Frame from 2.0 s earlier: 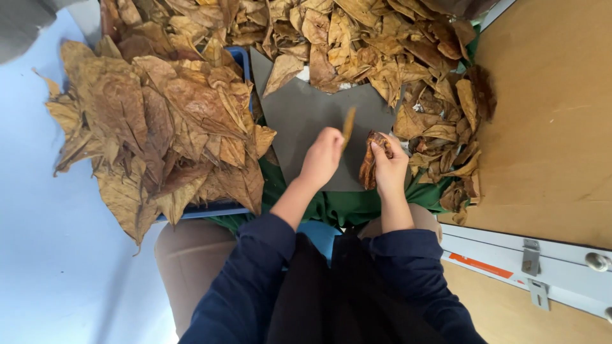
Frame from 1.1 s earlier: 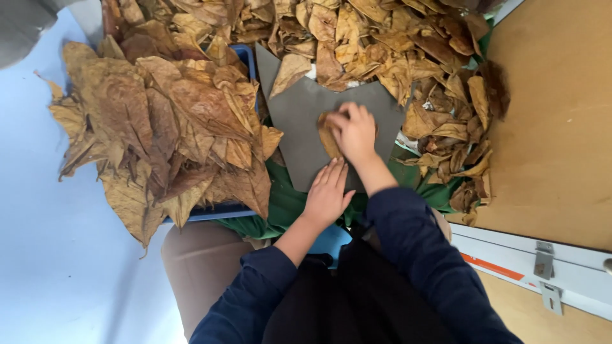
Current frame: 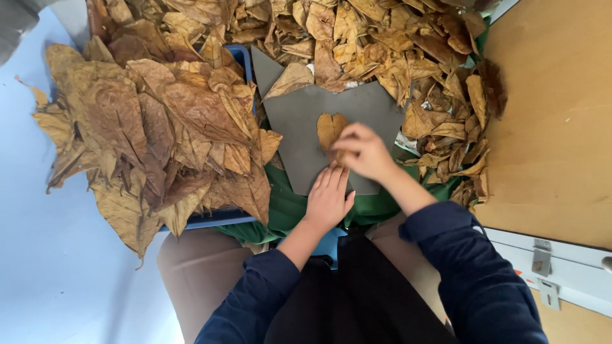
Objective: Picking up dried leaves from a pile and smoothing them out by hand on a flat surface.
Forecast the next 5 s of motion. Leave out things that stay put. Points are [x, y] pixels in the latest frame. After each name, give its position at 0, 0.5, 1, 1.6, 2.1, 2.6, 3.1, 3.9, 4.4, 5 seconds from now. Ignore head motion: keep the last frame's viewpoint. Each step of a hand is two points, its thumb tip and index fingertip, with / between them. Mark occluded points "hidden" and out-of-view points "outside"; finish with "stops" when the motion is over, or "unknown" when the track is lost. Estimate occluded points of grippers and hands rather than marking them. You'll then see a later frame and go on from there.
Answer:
crumpled brown wiping rag: [341, 155] [341, 113] [331, 110] [367, 194] [344, 177] [348, 170] [361, 166] [333, 167] [349, 117] [348, 102]
small golden heart-shaped leaf: [331, 132] [333, 135] [331, 136] [339, 133] [129, 112] stops
large torn yellow-brown leaf with holes: hidden hidden hidden hidden hidden hidden [338, 9] [339, 121] [335, 131] [336, 131]
left hand: [354, 192]/[347, 167] [354, 192]/[347, 166] [354, 193]/[347, 167] [336, 142]/[328, 135] [124, 100]/[53, 75] [317, 35]/[334, 13] [317, 43]/[332, 34] [350, 200]/[345, 178] [346, 197]/[346, 172] [345, 197]/[346, 171]
right hand: [341, 147]/[333, 142] [336, 114]/[334, 105] [330, 112]/[330, 102] [364, 180]/[366, 169] [345, 176]/[342, 168] [347, 172]/[345, 163] [363, 166]/[361, 154] [331, 163]/[324, 158] [341, 121]/[336, 103] [344, 108]/[342, 84]

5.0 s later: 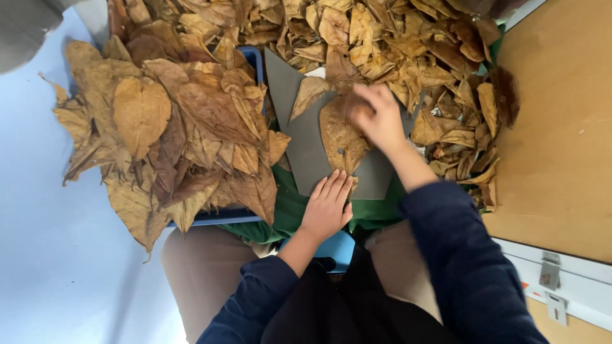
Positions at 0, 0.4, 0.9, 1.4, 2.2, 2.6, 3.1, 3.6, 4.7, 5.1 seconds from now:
crumpled brown wiping rag: [356, 108] [347, 100] [400, 174] [392, 171] [361, 112] [342, 134] [342, 170] [352, 100] [391, 180] [359, 167]
large torn yellow-brown leaf with holes: [342, 137] [342, 136] [365, 115] [343, 141] [342, 136] [338, 129] [342, 125] [341, 133] [341, 136] [323, 140]
left hand: [349, 202]/[351, 177] [363, 198]/[352, 176] [352, 158]/[348, 159] [342, 188]/[339, 175] [353, 209]/[353, 183] [352, 208]/[353, 183] [352, 209]/[353, 183] [352, 209]/[353, 183] [341, 155]/[316, 125] [319, 156]/[315, 137]
right hand: [351, 114]/[350, 91] [345, 111]/[345, 99] [405, 157]/[418, 143] [396, 160]/[417, 150] [352, 110]/[355, 93] [339, 138]/[337, 128] [345, 163]/[337, 153] [348, 104]/[347, 92] [398, 169]/[403, 160] [355, 170]/[358, 155]

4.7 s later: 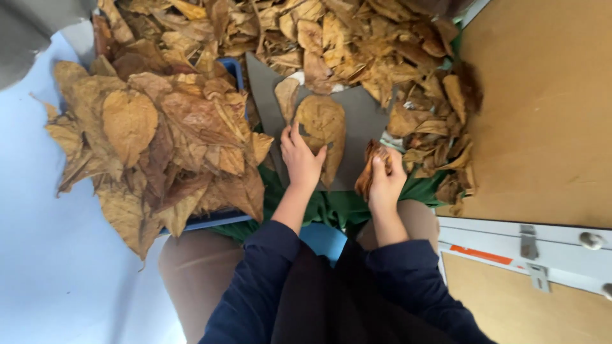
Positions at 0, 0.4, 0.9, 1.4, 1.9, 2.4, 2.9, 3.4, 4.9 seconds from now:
crumpled brown wiping rag: [370, 168] [339, 160] [336, 162] [338, 155] [337, 153] [338, 154] [358, 174] [325, 156] [319, 138]
large torn yellow-brown leaf with holes: [321, 134] [304, 137] [53, 103] [94, 148] stops
dark brown angular leaf: hidden hidden hidden hidden hidden outside [321, 139] [323, 130] [313, 128]
left hand: [322, 150]/[295, 123] [300, 150]/[293, 132] [83, 139]/[31, 117] [351, 62]/[354, 47] [331, 28]/[344, 15] [347, 31]/[347, 19] [316, 143]/[311, 134] [341, 195]/[331, 171] [340, 198]/[334, 168]
right hand: [375, 157]/[378, 148] [336, 163]/[338, 148] [333, 169]/[332, 154] [334, 159]/[336, 149] [335, 156]/[337, 149] [334, 159]/[336, 149] [351, 175]/[351, 163] [326, 157]/[321, 150] [323, 139]/[316, 132]

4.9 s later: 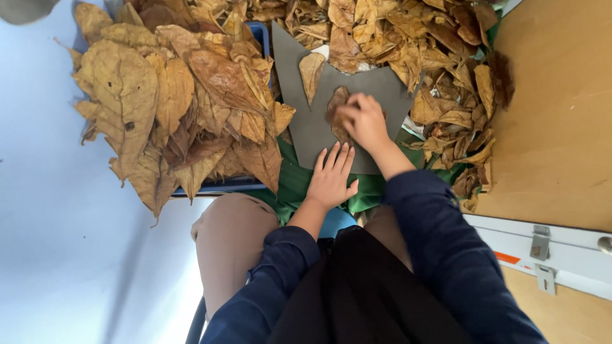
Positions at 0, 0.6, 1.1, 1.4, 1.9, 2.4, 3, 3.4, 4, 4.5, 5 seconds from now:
crumpled brown wiping rag: [341, 118] [349, 140] [340, 111] [342, 133] [378, 122] [387, 136] [386, 124] [340, 112] [341, 113] [338, 127] [365, 112]
dark brown angular leaf: [337, 107] [341, 111] [338, 119] [338, 111] [341, 115] [352, 93] [336, 108] [333, 101] [333, 99] [336, 97] [341, 105]
left hand: [355, 181]/[353, 150] [356, 181]/[353, 150] [354, 182]/[353, 151] [355, 181]/[353, 151] [360, 172]/[350, 150] [350, 127]/[344, 119] [332, 149]/[330, 136] [352, 164]/[345, 139] [350, 165]/[345, 139] [350, 164]/[346, 138] [342, 124]/[332, 109]
right hand: [345, 120]/[339, 112] [348, 138]/[343, 131] [339, 114]/[337, 102] [345, 135]/[337, 124] [380, 105]/[383, 99] [391, 120]/[395, 112] [381, 120]/[387, 109] [339, 117]/[334, 108] [342, 113]/[336, 107] [343, 124]/[334, 117] [364, 94]/[370, 87]

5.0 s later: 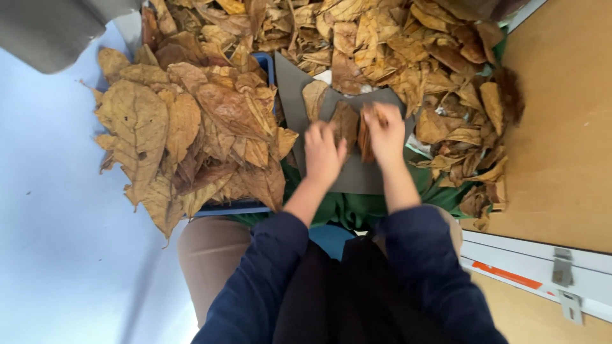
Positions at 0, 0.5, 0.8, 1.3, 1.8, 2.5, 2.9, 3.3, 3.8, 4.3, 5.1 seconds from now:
crumpled brown wiping rag: [367, 132] [371, 169] [365, 167] [377, 162] [381, 161] [406, 163] [379, 182] [343, 153] [354, 124] [355, 103] [376, 140]
dark brown angular leaf: [344, 124] [277, 117] [134, 60] [128, 98] stops
narrow pale tan leaf: [314, 97] [314, 97] [314, 97] [301, 83] [306, 28] hidden hidden hidden hidden hidden hidden
small ragged mottled leaf: [345, 73] [345, 73] [345, 73] [345, 73] [336, 45] [354, 124] [353, 137] [337, 128] [338, 135] [341, 132] [332, 131]
left hand: [345, 143]/[334, 129] [281, 128]/[280, 121] [156, 71]/[134, 45] [331, 105]/[329, 96] [324, 53]/[315, 55] [337, 107]/[329, 104] [341, 123]/[346, 115] [356, 180]/[361, 173] [346, 182]/[362, 169] [345, 176]/[359, 157] [346, 153]/[348, 153]
right hand: [365, 115]/[371, 107] [369, 156]/[374, 144] [365, 153]/[366, 143] [373, 151]/[378, 138] [379, 148]/[385, 135] [410, 142]/[414, 136] [366, 171]/[364, 164] [345, 149]/[339, 142] [354, 122]/[346, 115] [341, 106]/[340, 93] [374, 124]/[380, 111]

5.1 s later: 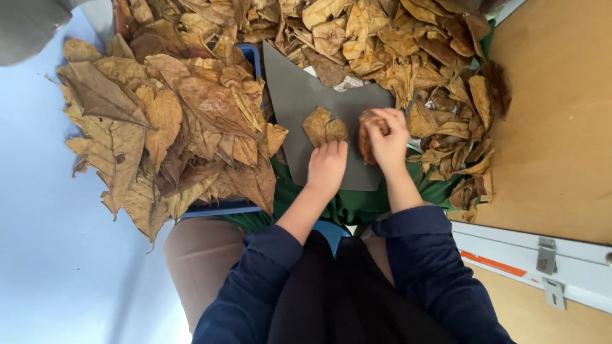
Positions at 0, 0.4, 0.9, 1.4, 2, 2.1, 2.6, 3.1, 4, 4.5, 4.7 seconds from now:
crumpled brown wiping rag: [370, 137] [390, 142] [338, 139] [339, 153] [339, 141] [337, 146] [431, 84] [449, 84] [374, 178] [394, 165] [398, 160]
small ragged mottled leaf: [324, 128] [346, 125] [340, 123] [344, 122] [341, 120] [344, 120] [345, 125] [340, 138] [97, 62] stops
brown oval veined leaf: hidden hidden hidden hidden hidden hidden hidden hidden [338, 136] [336, 140] [345, 103]
left hand: [339, 150]/[342, 150] [331, 146]/[323, 142] [358, 189]/[344, 162] [362, 190]/[344, 161] [362, 188]/[343, 160] [358, 183]/[343, 161] [333, 158]/[339, 154] [314, 168]/[326, 157] [250, 140]/[245, 127] [337, 126]/[336, 103] [330, 107]/[320, 102]
right hand: [367, 121]/[373, 107] [393, 127]/[402, 116] [339, 138]/[334, 130] [342, 144]/[335, 138] [343, 136]/[337, 130] [340, 143]/[334, 136] [433, 86]/[441, 60] [442, 93]/[464, 64] [363, 163]/[366, 151] [387, 145]/[390, 142] [393, 140]/[397, 137]

